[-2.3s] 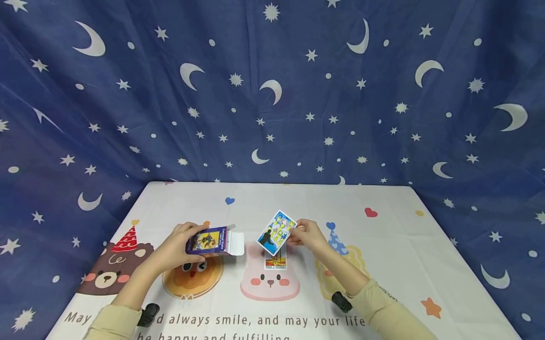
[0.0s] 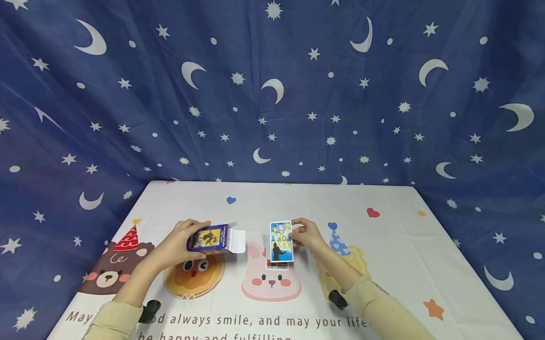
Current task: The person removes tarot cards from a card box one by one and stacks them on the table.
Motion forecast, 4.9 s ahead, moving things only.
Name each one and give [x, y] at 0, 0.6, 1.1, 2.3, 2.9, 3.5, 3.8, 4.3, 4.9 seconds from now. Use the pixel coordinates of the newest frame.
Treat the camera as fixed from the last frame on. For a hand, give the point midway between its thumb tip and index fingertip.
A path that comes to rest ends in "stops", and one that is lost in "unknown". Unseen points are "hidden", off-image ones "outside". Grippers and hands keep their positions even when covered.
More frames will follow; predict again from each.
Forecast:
blue tarot card with dark figure and cups: [282, 241] [280, 243] [277, 249] stops
right hand: [288, 229] [286, 230] [284, 237] [283, 240] [280, 241] [280, 239] [282, 244] stops

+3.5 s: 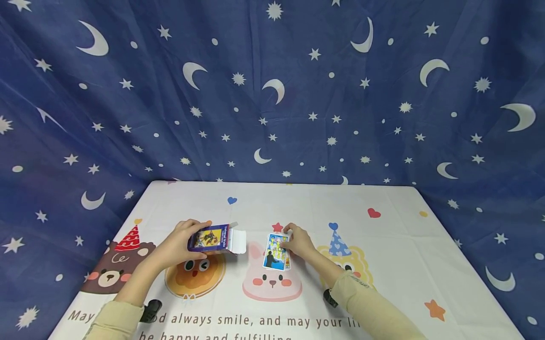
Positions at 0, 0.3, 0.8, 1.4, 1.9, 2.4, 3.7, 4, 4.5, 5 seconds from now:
right hand: [281, 239] [283, 244] [284, 249] [284, 246] [290, 250] [291, 250] [275, 252] [277, 253] [278, 262] [272, 262]

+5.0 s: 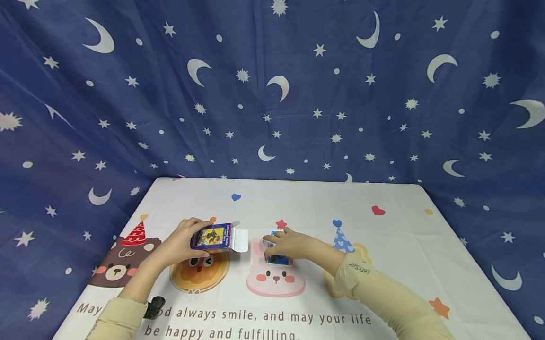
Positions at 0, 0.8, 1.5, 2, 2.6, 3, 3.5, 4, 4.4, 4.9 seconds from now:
purple tarot card box: [213, 236] [213, 236] [214, 236] [211, 236] [213, 236] [214, 236] [219, 237] [225, 236] [228, 237] [232, 236]
left hand: [210, 238] [211, 238] [211, 237] [208, 238] [210, 238] [210, 238] [216, 239] [224, 237] [226, 238] [229, 237]
right hand: [275, 259] [280, 256] [279, 254] [295, 247] [296, 251] [295, 252] [284, 236] [265, 233] [260, 238] [257, 230]

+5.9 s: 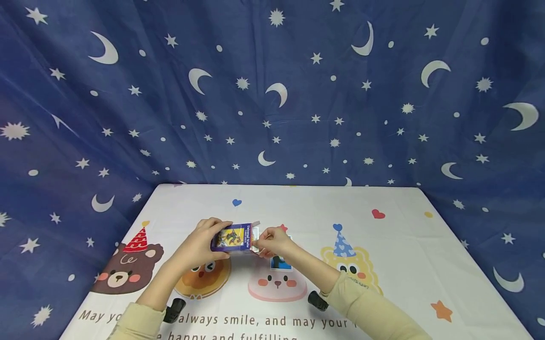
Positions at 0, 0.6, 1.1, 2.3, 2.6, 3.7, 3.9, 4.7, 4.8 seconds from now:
purple tarot card box: [232, 237] [230, 236] [229, 234] [226, 229] [223, 229] [219, 232] stops
tarot card with yellow rainbow: [255, 235] [259, 236] [260, 233] [269, 223] [273, 223] [283, 224] stops
left hand: [230, 240] [227, 238] [227, 236] [224, 231] [221, 232] [217, 234] stops
right hand: [256, 243] [264, 239] [264, 242] [275, 229] [281, 228] [292, 221] [293, 218] [294, 222] [295, 222]

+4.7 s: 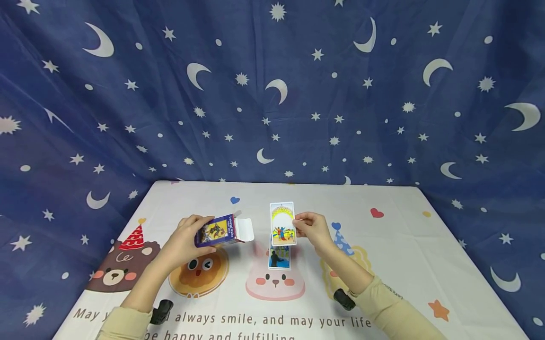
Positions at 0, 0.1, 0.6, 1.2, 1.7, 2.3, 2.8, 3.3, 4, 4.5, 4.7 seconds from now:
tarot card with yellow rainbow: [283, 224] [284, 224] [286, 225] [282, 238] [280, 245] [280, 250] stops
right hand: [293, 221] [294, 221] [295, 224] [289, 236] [289, 242] [291, 248] [291, 249] [292, 251] [291, 247] [285, 251] [286, 252]

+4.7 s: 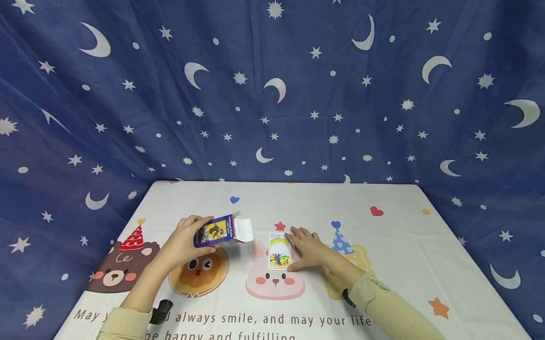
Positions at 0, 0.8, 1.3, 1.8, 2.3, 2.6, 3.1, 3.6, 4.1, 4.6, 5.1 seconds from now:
purple tarot card box: [215, 231] [214, 232] [221, 235] [227, 236] [227, 238] [228, 239] [233, 242] [237, 242] [237, 241] [234, 238] [229, 236]
right hand: [285, 251] [284, 246] [292, 230] [286, 236] [279, 236] [274, 236] [264, 238] [260, 243] [258, 244] [259, 244] [265, 239]

